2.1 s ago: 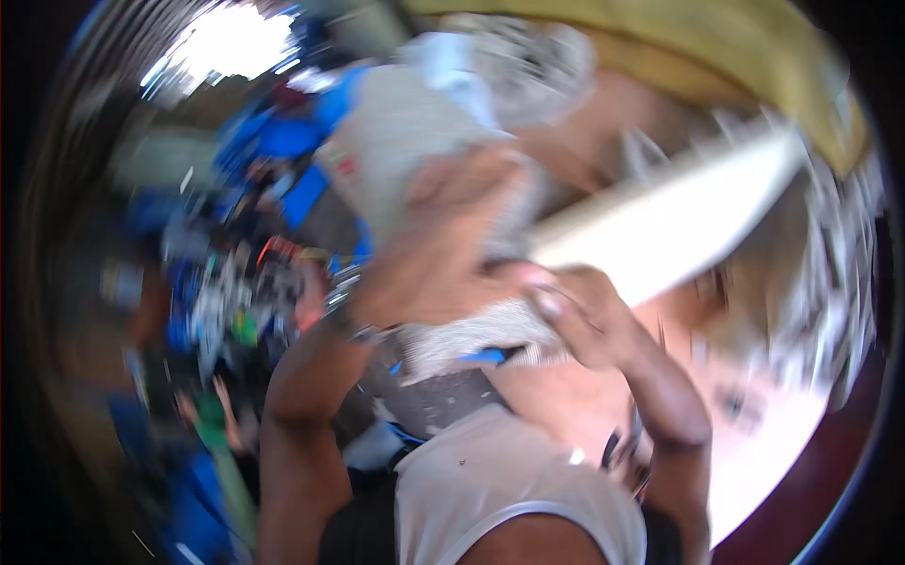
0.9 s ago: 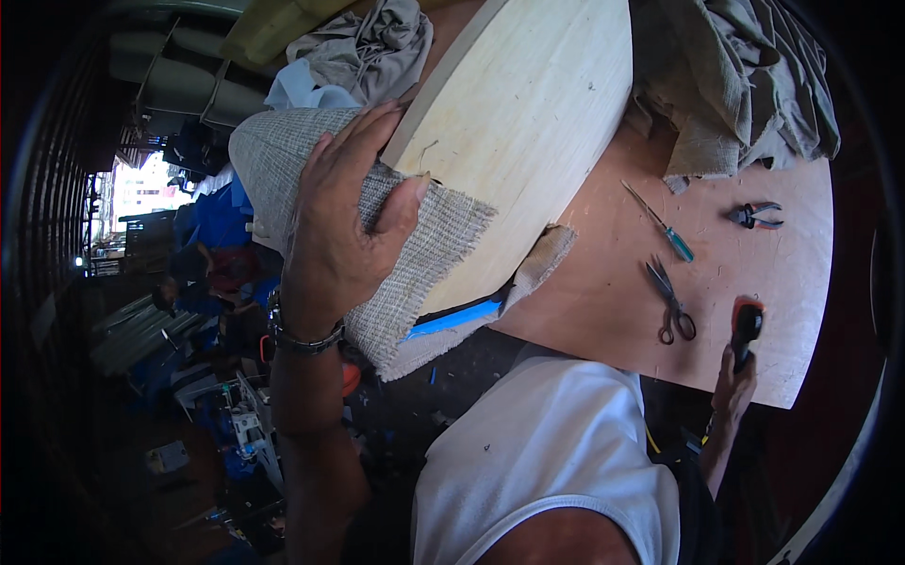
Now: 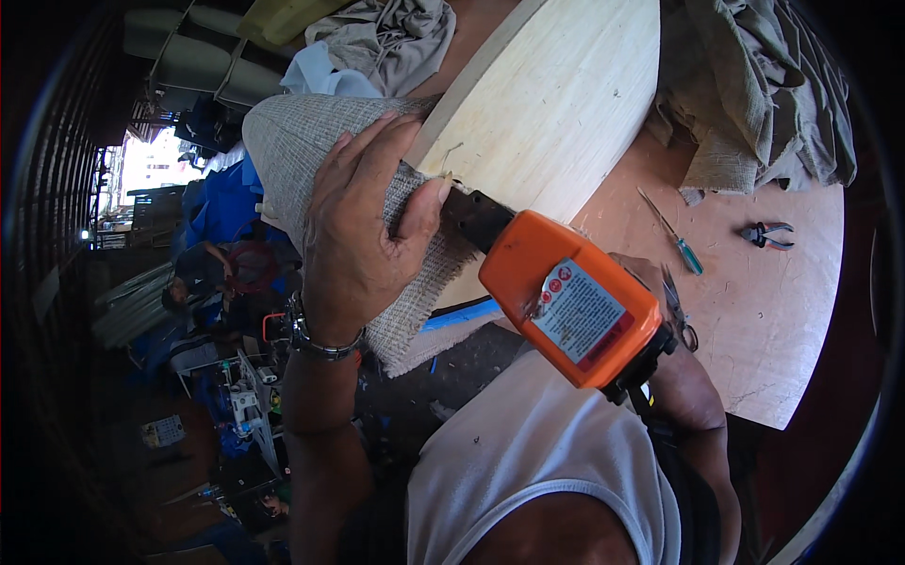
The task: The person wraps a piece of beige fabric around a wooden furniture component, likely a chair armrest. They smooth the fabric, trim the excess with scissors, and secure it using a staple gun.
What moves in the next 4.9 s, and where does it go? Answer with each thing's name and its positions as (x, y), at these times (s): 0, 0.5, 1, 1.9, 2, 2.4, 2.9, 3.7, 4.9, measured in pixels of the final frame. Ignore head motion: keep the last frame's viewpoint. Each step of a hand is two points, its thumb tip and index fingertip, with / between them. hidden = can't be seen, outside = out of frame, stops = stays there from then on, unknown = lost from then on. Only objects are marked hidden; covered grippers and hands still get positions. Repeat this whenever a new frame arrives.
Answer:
wooden chair piece with beige fabric cushion: (417, 191) (339, 198) (342, 190) (343, 260) (355, 231) (367, 187) (382, 169) (398, 167) (364, 190)
orange pneumatic staple gun: (566, 297) (641, 224) (632, 210) (729, 303) stops
left hand: (435, 188)/(412, 122) (474, 173)/(455, 141) (483, 157)/(463, 136) (331, 146)/(352, 68) (288, 160)/(293, 106) (442, 355)/(421, 264) (361, 276)/(337, 227) (278, 124)/(263, 107) (383, 280)/(416, 190)
right hand: (572, 332)/(560, 267) (614, 269)/(609, 247) (610, 258)/(615, 253) (678, 274)/(683, 254) (635, 272)/(631, 255) (572, 278)/(526, 236) (576, 248)/(630, 199) (632, 248)/(659, 229) (541, 182)/(560, 185)

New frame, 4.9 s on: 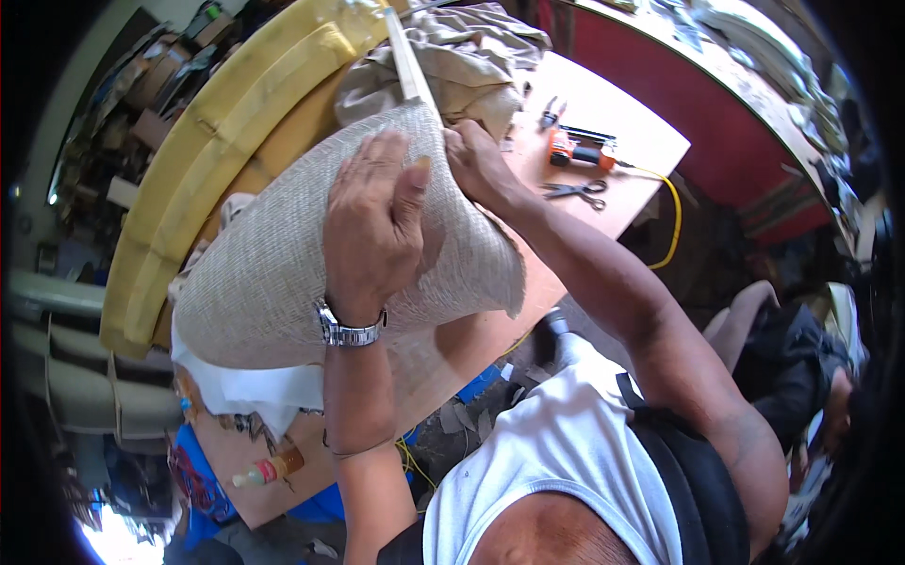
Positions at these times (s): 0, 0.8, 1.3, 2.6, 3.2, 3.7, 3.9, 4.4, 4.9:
wooden chair piece with beige fabric cushion: (346, 240) (373, 245) (402, 196) (392, 196) (377, 205) (367, 191) (379, 199) (397, 189) (404, 222)
orange pneumatic staple gun: (581, 150) (581, 150) (581, 150) (487, 140) (486, 175) (477, 187) (481, 194) (510, 199) (628, 154)
left hand: (436, 177)/(403, 140) (282, 213)/(251, 218) (414, 192)/(369, 160) (414, 208)/(378, 142) (417, 217)/(378, 142) (381, 206)/(324, 195) (418, 230)/(362, 189) (435, 227)/(355, 196) (351, 171)/(307, 168)
right hand: (444, 133)/(450, 145) (429, 208)/(438, 207) (481, 181)/(479, 172) (523, 167)/(503, 152) (524, 199)/(508, 186) (516, 209)/(495, 198) (526, 215)/(503, 205) (549, 208)/(518, 196) (639, 173)/(625, 149)

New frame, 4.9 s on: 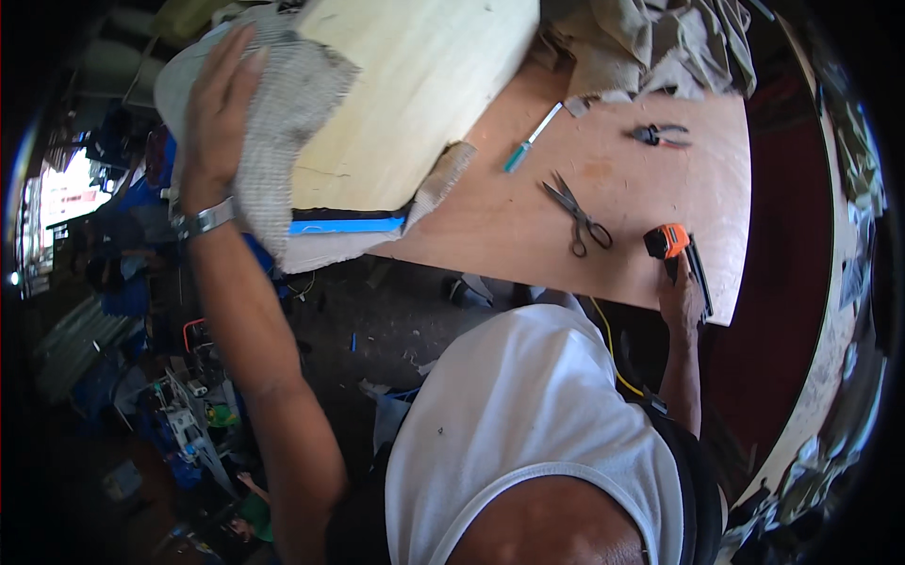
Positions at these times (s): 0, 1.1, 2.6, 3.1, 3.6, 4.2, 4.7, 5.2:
wooden chair piece with beige fabric cushion: (297, 120) (225, 238) (364, 137) (368, 154) (379, 142) (392, 116) (391, 125) (391, 146)
left hand: (258, 59)/(250, 27) (275, 301)/(228, 254) (268, 187)/(278, 187) (391, 289)/(396, 248) (397, 93)/(392, 61) (411, 94)/(410, 61) (427, 70)/(417, 49) (415, 53)/(408, 36)
right hand: (664, 280)/(681, 250) (208, 89)/outside (446, 203)/(481, 191) (460, 216)/(496, 200) (428, 258)/(483, 237) (423, 102)/(496, 71) (442, 46)/(482, 16) (497, 241)/(464, 226)

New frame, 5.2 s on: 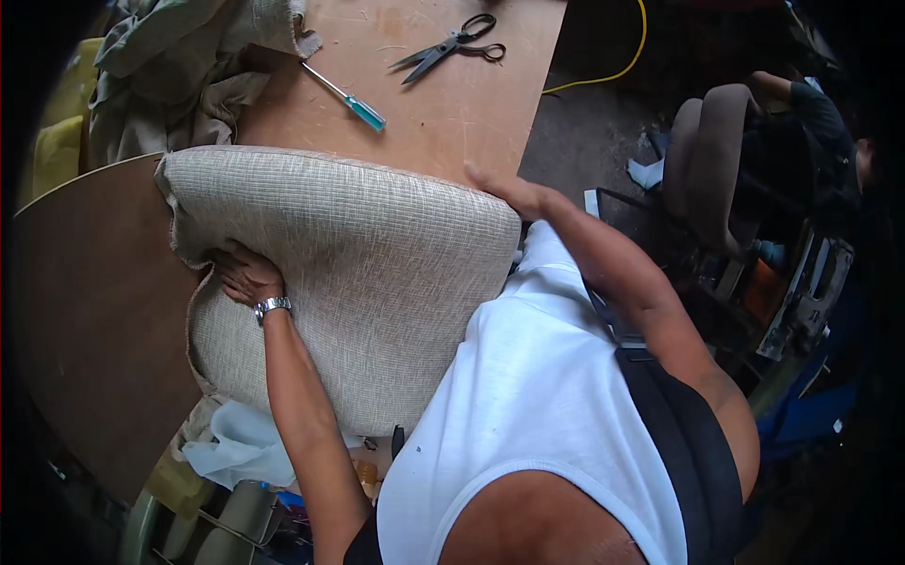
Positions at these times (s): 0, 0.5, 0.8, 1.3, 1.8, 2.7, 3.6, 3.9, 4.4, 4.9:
wooden chair piece with beige fabric cushion: (339, 275) (314, 267) (318, 269) (324, 266) (306, 268) (295, 274) (293, 264) (304, 271) (283, 301) (279, 288)
left hand: (230, 242)/(213, 251) (241, 236)/(215, 249) (244, 233)/(215, 249) (228, 235)/(206, 246) (240, 230)/(213, 241) (224, 222)/(226, 237) (252, 400)/(225, 382) (369, 360)/(372, 333) (342, 398)/(330, 392) (276, 354)/(246, 366)
right hand: (476, 152)/(450, 195) (361, 270)/(346, 161) (256, 239)/(208, 186) (456, 156)/(433, 169) (351, 234)/(321, 158) (401, 304)/(365, 304) (252, 271)/(226, 251) (246, 275)/(219, 262) (250, 277)/(224, 263) (249, 288)/(223, 271)

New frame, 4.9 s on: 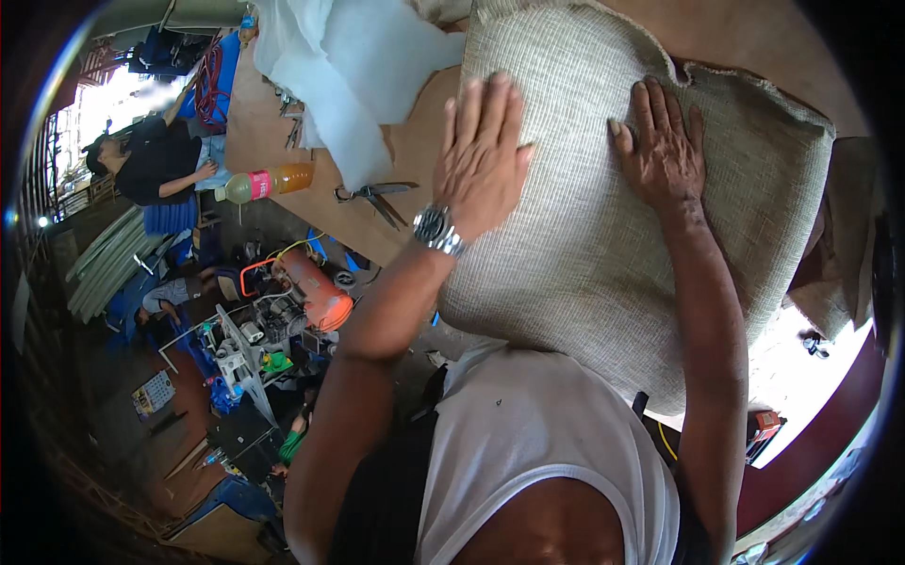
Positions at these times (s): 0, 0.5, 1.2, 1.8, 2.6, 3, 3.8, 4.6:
wooden chair piece with beige fabric cushion: (622, 198) (612, 205) (618, 229) (608, 245) (607, 215) (635, 175) (633, 165) (623, 179)
left hand: (529, 151)/(511, 92) (542, 97)/(558, 66) (485, 261)/(451, 227) (638, 149)/(640, 98) (640, 151)/(640, 107) (618, 226)/(639, 177) (666, 63)/(671, 59) (636, 75)/(638, 68)
right hand: (617, 123)/(642, 84) (620, 118)/(646, 77) (623, 115)/(652, 78) (647, 103)/(655, 76) (595, 304)/(610, 263) (615, 243)/(633, 195) (629, 120)/(652, 88) (631, 126)/(655, 102)

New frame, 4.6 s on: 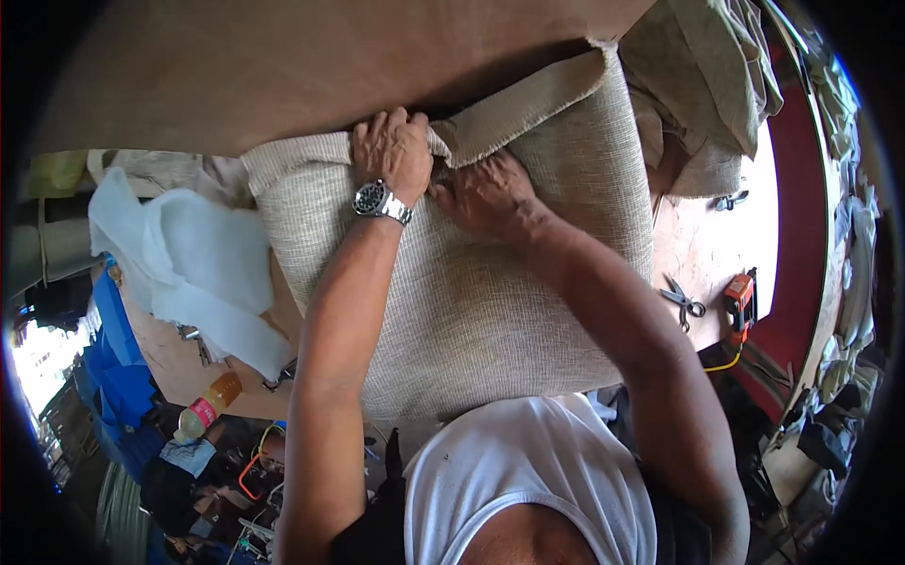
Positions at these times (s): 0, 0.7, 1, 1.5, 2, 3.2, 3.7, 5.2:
wooden chair piece with beige fabric cushion: (460, 233) (470, 233) (453, 233) (475, 236) (483, 223) (467, 238) (472, 237) (448, 242)
dark metal scissors: (682, 302) (682, 302) (673, 299) (696, 298) (488, 206) (478, 178) (481, 180) (408, 205)
left hand: (416, 135)/(416, 127) (388, 127)/(390, 114) (398, 128)/(400, 112) (416, 122)/(417, 112) (430, 122)/(429, 109) (444, 179)/(447, 173) (445, 175)/(452, 170) (387, 149)/(384, 146)
right hand: (437, 186)/(446, 147) (675, 303)/(687, 277) (675, 329)/(682, 312) (670, 338)/(665, 332) (510, 223)/(507, 257) (475, 205)/(488, 216) (482, 204)/(496, 224) (424, 203)/(420, 250)

